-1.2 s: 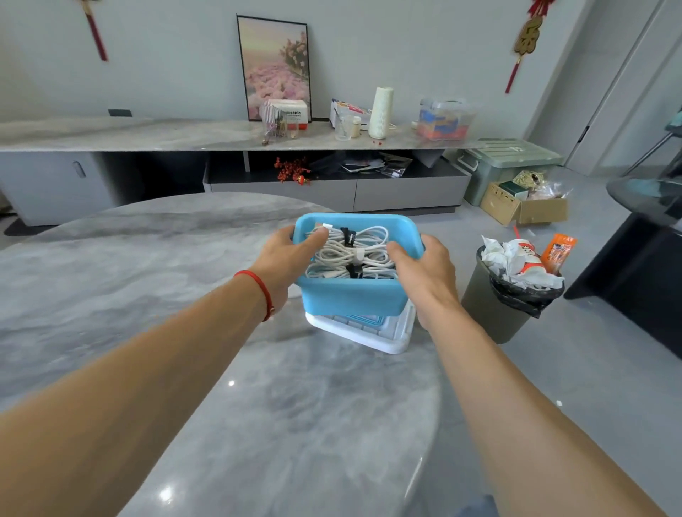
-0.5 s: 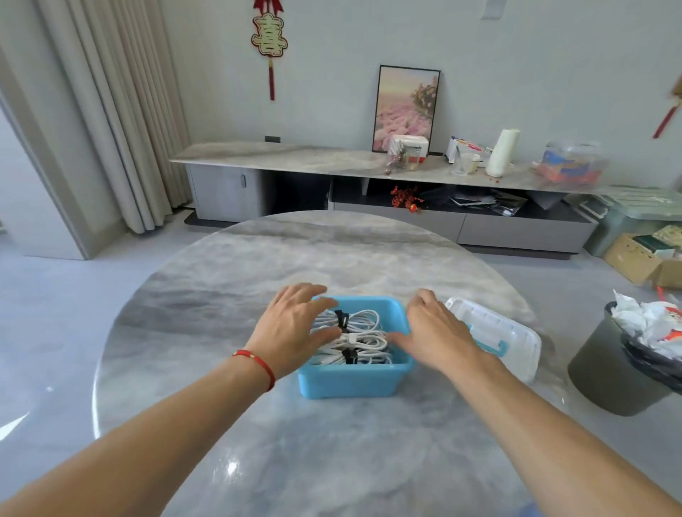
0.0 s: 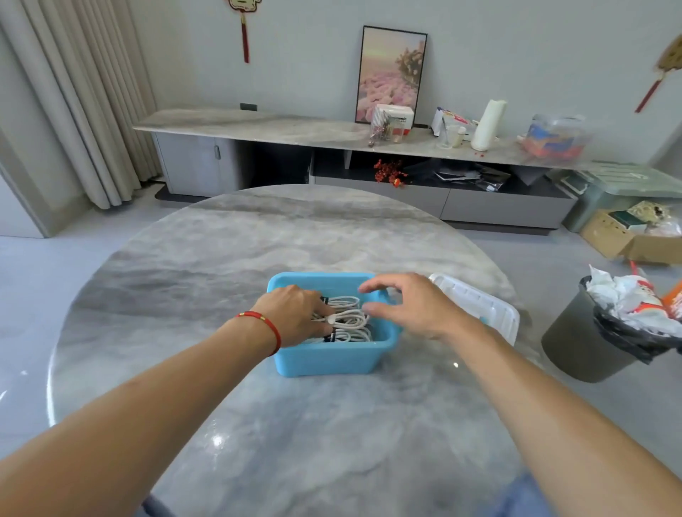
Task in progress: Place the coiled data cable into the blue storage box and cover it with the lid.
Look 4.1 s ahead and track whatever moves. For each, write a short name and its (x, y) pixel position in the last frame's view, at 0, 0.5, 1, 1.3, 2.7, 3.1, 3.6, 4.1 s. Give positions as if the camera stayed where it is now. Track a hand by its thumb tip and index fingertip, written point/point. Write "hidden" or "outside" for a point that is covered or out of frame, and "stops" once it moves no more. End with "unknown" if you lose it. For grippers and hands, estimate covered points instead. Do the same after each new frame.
blue storage box: (332, 328) (332, 328) (332, 328) (332, 328) (341, 368) (344, 359) (336, 231) (330, 198)
white lid with blue handle: (480, 309) (465, 312) (435, 284) (349, 291) (335, 315) (339, 310) (333, 211) (328, 180)
left hand: (333, 325)/(334, 309) (316, 282)/(329, 275) (276, 285)/(300, 273) (292, 265)/(308, 249) (294, 307)/(251, 298) (293, 304)/(271, 281) (324, 232)/(308, 214) (319, 190)/(307, 178)
right hand: (364, 307)/(361, 294) (459, 334)/(456, 322) (452, 306)/(451, 296) (373, 319)/(363, 307) (404, 319)/(407, 327) (364, 336)/(388, 319) (356, 229)/(365, 224) (346, 188)/(360, 185)

